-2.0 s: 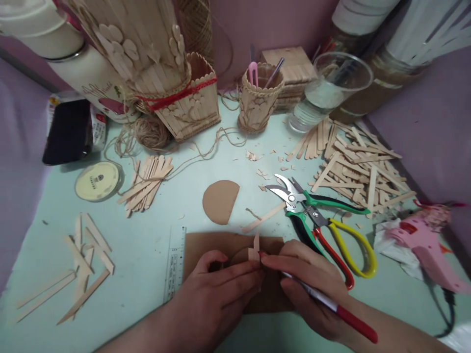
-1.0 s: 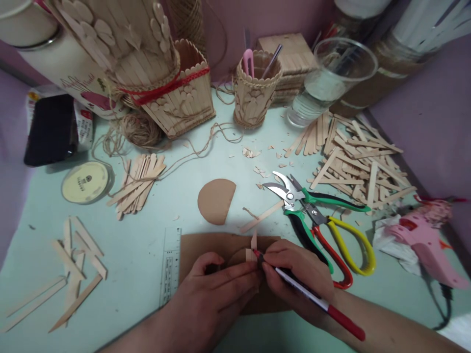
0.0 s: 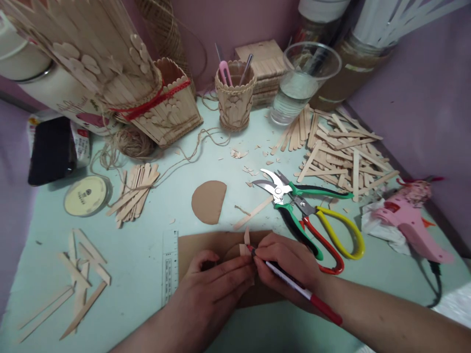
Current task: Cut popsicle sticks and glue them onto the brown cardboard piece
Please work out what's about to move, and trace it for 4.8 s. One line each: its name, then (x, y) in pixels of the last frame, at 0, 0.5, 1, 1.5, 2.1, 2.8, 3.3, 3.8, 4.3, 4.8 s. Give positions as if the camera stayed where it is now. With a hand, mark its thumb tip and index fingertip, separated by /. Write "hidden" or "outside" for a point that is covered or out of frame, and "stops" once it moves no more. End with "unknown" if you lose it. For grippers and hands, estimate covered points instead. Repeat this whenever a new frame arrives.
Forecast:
red marker pen: (297, 286) (300, 287) (312, 287) (298, 276) stops
right hand: (258, 259)/(258, 267) (261, 260)/(261, 267) (267, 258)/(268, 267) (262, 261)/(263, 268) (258, 263)/(259, 270) (259, 261)/(266, 269) (261, 263)/(265, 270) (259, 264)/(258, 269) (261, 261)/(268, 269) (261, 262)/(264, 269)

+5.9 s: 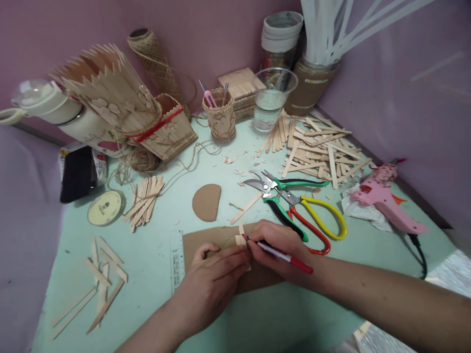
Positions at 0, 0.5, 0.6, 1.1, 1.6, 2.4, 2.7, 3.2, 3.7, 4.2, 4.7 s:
red marker pen: (280, 255) (281, 255) (282, 256) (282, 254) (282, 255) (265, 225) (251, 217) (248, 214) (244, 214) (249, 212) (267, 221)
popsicle stick with marked end: (243, 239) (243, 240) (243, 240) (243, 240) (242, 239) (242, 243) (241, 244) (244, 242) (245, 242) (247, 240) (239, 254)
short popsicle stick piece: (238, 240) (238, 241) (238, 241) (237, 241) (237, 240) (238, 242) (238, 244) (238, 242) (239, 241) (242, 242) (242, 259)
left hand: (236, 271)/(254, 266) (237, 272)/(254, 266) (237, 272)/(254, 266) (239, 273)/(254, 267) (237, 272)/(254, 268) (237, 276)/(254, 269) (238, 278)/(255, 270) (238, 277)/(259, 268) (236, 275)/(261, 265) (242, 283)/(264, 275) (241, 254)/(238, 242)
right hand: (252, 246)/(254, 252) (252, 246)/(258, 253) (252, 246)/(258, 253) (253, 247)/(257, 253) (253, 246)/(258, 253) (244, 216)/(249, 217) (237, 215)/(243, 214) (237, 218)/(241, 214) (235, 215)/(236, 213) (234, 213)/(237, 211) (240, 210)/(245, 211)

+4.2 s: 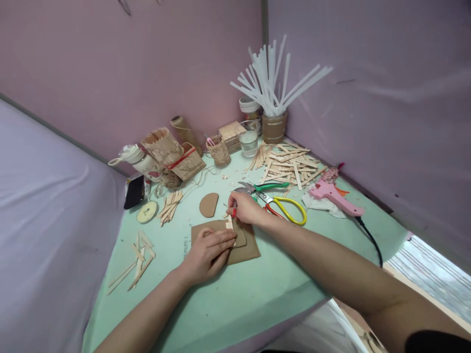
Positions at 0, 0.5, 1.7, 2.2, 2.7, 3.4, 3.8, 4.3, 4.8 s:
red marker pen: (235, 208) (237, 204) (225, 202) stops
green and black pruning shears: (256, 189) (256, 189) (240, 196) (195, 255) (207, 213) (223, 214) (225, 224) stops
popsicle stick with marked end: (231, 225) (221, 226) (191, 221) (169, 224) (165, 220) (175, 220) (185, 220) (196, 219) (197, 219)
short popsicle stick piece: (227, 226) (227, 237) stops
left hand: (225, 249)/(239, 243) (220, 223)/(223, 223) (191, 219)/(197, 225) (173, 222)/(179, 228) (167, 222)/(174, 226) (176, 220)/(184, 225) (182, 219)/(190, 223) (194, 222)/(201, 225) (196, 221)/(204, 225)
right hand: (225, 209)/(227, 208) (221, 199)/(225, 200) (241, 216)/(247, 221) (188, 302)/(177, 263) (195, 256)/(206, 245) (223, 240)/(207, 219) (232, 236)/(220, 215) (236, 241)/(221, 218) (236, 242)/(221, 222)

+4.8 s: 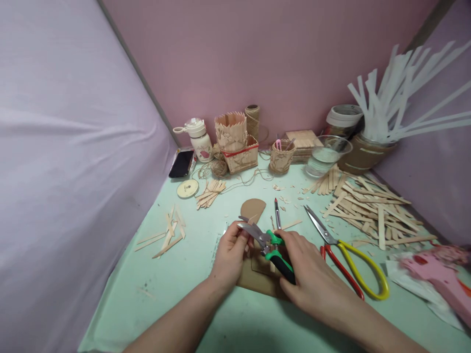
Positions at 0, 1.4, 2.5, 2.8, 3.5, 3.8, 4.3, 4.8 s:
green and black pruning shears: (269, 244) (275, 244) (309, 217) (308, 213) stops
popsicle stick with marked end: (248, 224) hidden (258, 242) (269, 253) (274, 257) stops
short popsicle stick piece: (271, 261) (271, 261) (271, 261) (274, 260) (278, 260) (278, 261) (283, 257) (281, 258)
left hand: (249, 227)/(252, 233) (250, 228)/(253, 239) (264, 237)/(263, 233) (273, 250)/(273, 244) (274, 273)/(279, 238) (272, 272)/(278, 237) (279, 280)/(277, 240) (274, 271)/(275, 236)
right hand: (286, 273)/(271, 238) (288, 266)/(279, 248) (289, 231)/(296, 202) (271, 267)/(262, 234) (279, 275)/(275, 237) (277, 277)/(275, 237) (283, 272)/(281, 234) (279, 272)/(278, 238)

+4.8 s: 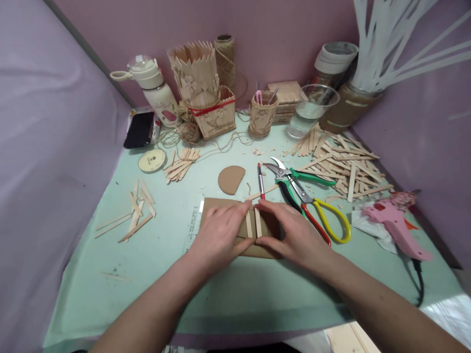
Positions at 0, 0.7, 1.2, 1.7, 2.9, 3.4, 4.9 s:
left hand: (252, 237)/(253, 204) (249, 240)/(251, 202) (251, 240)/(252, 204) (251, 240)/(253, 205) (247, 237)/(253, 207) (248, 236)/(254, 210) (248, 233)/(248, 215)
right hand: (257, 236)/(256, 205) (253, 241)/(247, 210) (250, 241)/(247, 208) (250, 241)/(246, 207) (256, 236)/(249, 207) stops

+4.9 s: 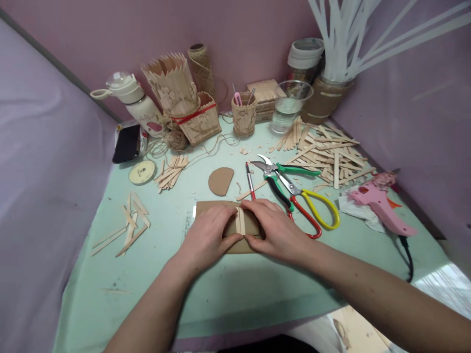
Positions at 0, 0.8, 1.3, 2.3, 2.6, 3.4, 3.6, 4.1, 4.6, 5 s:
left hand: (240, 231)/(239, 215) (241, 232)/(243, 219) (242, 232)/(244, 222) (241, 233)/(242, 219) (238, 233)/(243, 219) (238, 234)/(244, 220) (238, 234)/(244, 220) (237, 233)/(245, 219) (229, 237)/(244, 222) (232, 235)/(243, 220)

